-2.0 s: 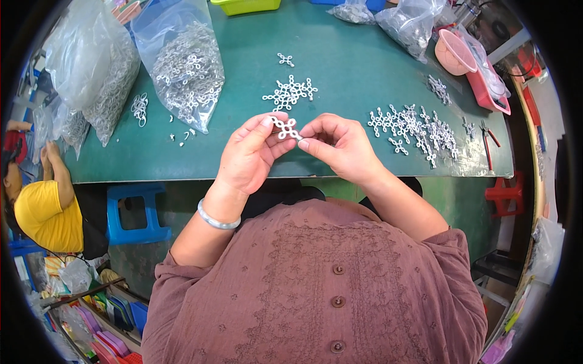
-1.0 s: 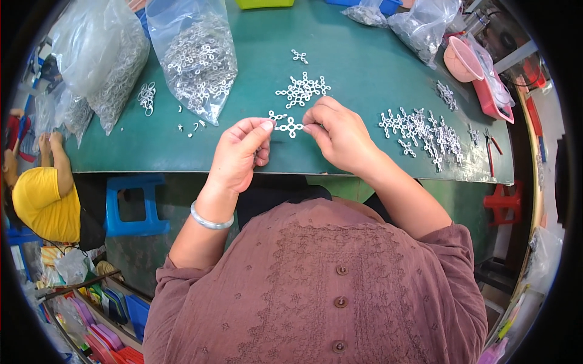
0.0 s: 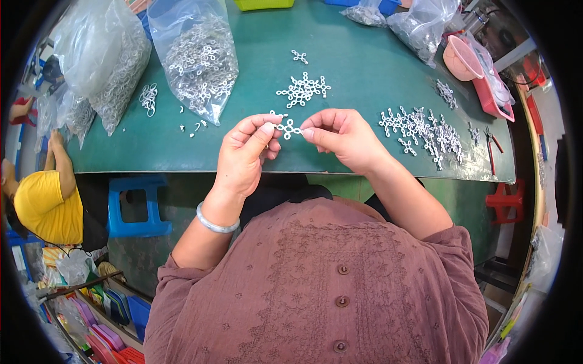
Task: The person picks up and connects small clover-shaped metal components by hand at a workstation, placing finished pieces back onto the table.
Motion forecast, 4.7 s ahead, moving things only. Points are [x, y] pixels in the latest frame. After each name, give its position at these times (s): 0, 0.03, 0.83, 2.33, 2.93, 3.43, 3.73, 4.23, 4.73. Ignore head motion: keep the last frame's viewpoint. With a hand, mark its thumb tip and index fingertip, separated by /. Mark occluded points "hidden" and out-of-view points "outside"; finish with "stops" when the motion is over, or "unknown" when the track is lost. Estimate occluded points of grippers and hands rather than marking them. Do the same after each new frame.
bunch of silver clover-shaped metal pieces: hidden hidden [239, 142] [257, 142] [260, 143] [264, 139] [268, 136] [271, 136] [273, 136]
silver clover-shaped metal piece: [288, 129] [287, 129] [243, 137] hidden hidden hidden hidden hidden hidden
silver clover-shaped metal piece: [277, 115] [277, 115] [275, 117] [269, 127] hidden hidden hidden hidden hidden
silver clover-shaped metal piece: hidden hidden hidden hidden [297, 94] [293, 101] [288, 112] [290, 114] [289, 118]
left hand: [269, 124]/[277, 118] [268, 124]/[276, 119] [229, 121]/[239, 117] [252, 118]/[261, 112] [260, 116]/[267, 113] [265, 110]/[272, 110] [268, 109]/[274, 109] [269, 110]/[278, 101] [269, 110]/[281, 101]
right hand: [305, 130]/[303, 135] [305, 131]/[302, 135] [292, 118]/[293, 114] [324, 106]/[324, 101] [315, 97]/[313, 95] [314, 103]/[313, 101] [309, 117]/[310, 114] [308, 125]/[310, 120] [307, 132]/[311, 125]

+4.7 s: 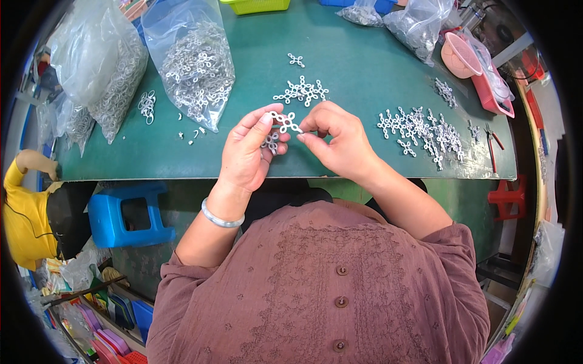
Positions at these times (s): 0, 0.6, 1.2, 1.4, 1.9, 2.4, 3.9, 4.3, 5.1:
silver clover-shaped metal piece: hidden hidden hidden hidden [302, 113] [299, 122] [291, 127] [288, 126] hidden
silver clover-shaped metal piece: hidden hidden hidden hidden [321, 90] [321, 90] [320, 91] [320, 120] [323, 129]
left hand: [266, 116]/[278, 106] [268, 115]/[280, 112] [262, 111]/[274, 119] [258, 111]/[271, 116] [271, 110]/[280, 116] [283, 115]/[286, 124] [276, 114]/[284, 117] [274, 114]/[284, 119] [271, 117]/[276, 116]
right hand: [305, 137]/[309, 130] [297, 144]/[301, 140] [309, 110]/[318, 107] [310, 106]/[321, 103] [319, 115]/[319, 122] [317, 129]/[319, 127] [335, 96]/[337, 99] [339, 124]/[340, 125] [339, 134]/[340, 131]

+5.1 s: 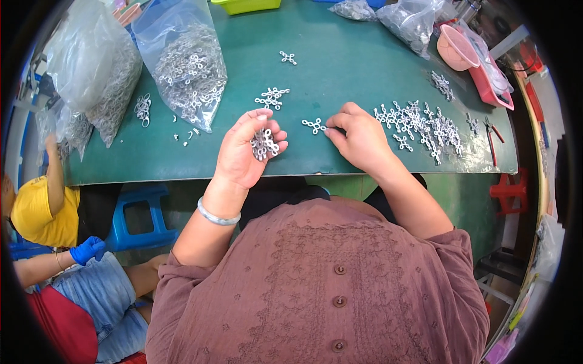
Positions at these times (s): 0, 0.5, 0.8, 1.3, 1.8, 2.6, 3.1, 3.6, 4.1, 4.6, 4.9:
bunch of silver clover-shaped metal pieces: [264, 144] [274, 158] [274, 158] [275, 157] [257, 140] [262, 145] [260, 145] [244, 140] [253, 140] stops
silver clover-shaped metal piece: hidden hidden hidden hidden hidden hidden hidden [271, 100] [270, 106] [270, 108] [261, 111]
left hand: [262, 115]/[268, 115] [286, 123]/[286, 127] [285, 123]/[287, 127] [282, 122]/[293, 115] [250, 113]/[264, 112] [263, 107]/[269, 109] [258, 108]/[268, 104] [235, 110]/[246, 109] [249, 106]/[253, 110] [250, 108]/[257, 98] [240, 109]/[247, 102]
right hand: [333, 131]/[334, 127] [324, 134]/[324, 131] [320, 139]/[322, 137] [321, 138]/[325, 132] [302, 105]/[301, 98] [302, 111]/[302, 107] [298, 117]/[298, 108] [285, 105]/[289, 102] [288, 110]/[289, 106] [290, 115]/[292, 108] [288, 110]/[291, 101]

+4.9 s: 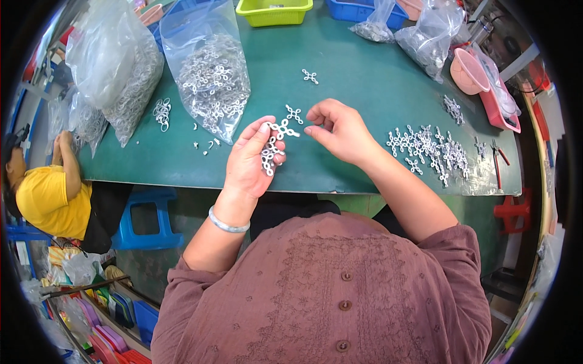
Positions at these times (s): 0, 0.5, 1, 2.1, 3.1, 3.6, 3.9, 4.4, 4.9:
bunch of silver clover-shaped metal pieces: [270, 157] [206, 148] [242, 147] [300, 159] [287, 162] [292, 167] [300, 163] [302, 164] [317, 163]
silver clover-shaped metal piece: [282, 129] [207, 124] hidden hidden hidden hidden hidden hidden hidden
silver clover-shaped metal piece: [293, 114] [290, 117] [304, 122] [326, 137] hidden hidden hidden hidden hidden
silver clover-shaped metal piece: hidden hidden hidden [329, 158] [329, 151] [328, 142] [329, 143] [330, 145] [351, 146]
left hand: [262, 126]/[269, 119] [190, 124]/[197, 118] [230, 124]/[240, 120] [310, 125]/[317, 130] [292, 132]/[300, 132] [308, 144]/[310, 141] [315, 135]/[318, 136] [316, 137]/[322, 131] [332, 137]/[338, 138]
right hand: [308, 130]/[311, 121] [304, 119]/[308, 118] [320, 127]/[321, 130] [340, 139]/[337, 143] [342, 148]/[338, 142] [344, 147]/[348, 145] [343, 150]/[342, 153] [343, 156]/[341, 155] [366, 154]/[360, 160]

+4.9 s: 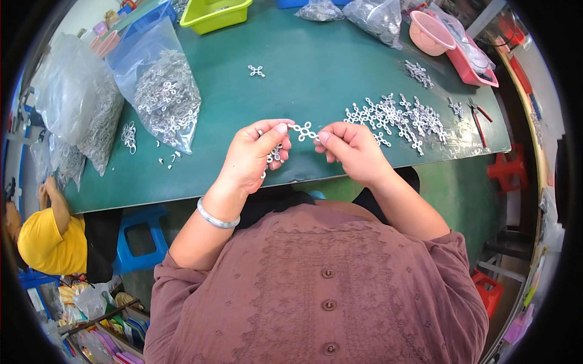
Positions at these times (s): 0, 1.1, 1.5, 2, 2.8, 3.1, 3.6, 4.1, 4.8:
bunch of silver clover-shaped metal pieces: [272, 155] [245, 170] [234, 167] [224, 160] [256, 156] [259, 154] [262, 168] [245, 160] hidden
silver clover-shaped metal piece: [304, 131] [333, 128] hidden hidden hidden hidden hidden hidden hidden
silver clover-shaped metal piece: [257, 71] [257, 71] [257, 71] [246, 91] [277, 117] [282, 117] [283, 122] [250, 131] hidden
left hand: [282, 125]/[290, 125] [248, 138]/[259, 136] [228, 139]/[243, 136] [222, 129]/[231, 125] [257, 120]/[266, 115] [256, 118]/[269, 114] [270, 137]/[274, 131] [238, 129]/[248, 128] [158, 26]/[158, 30]
right hand: [321, 136]/[318, 144] [341, 141]/[344, 138] [301, 95]/[308, 91] [266, 90]/[269, 89] [298, 121]/[296, 117] [302, 121]/[300, 116] [298, 109]/[292, 106] [280, 121]/[272, 114] [292, 118]/[290, 112]

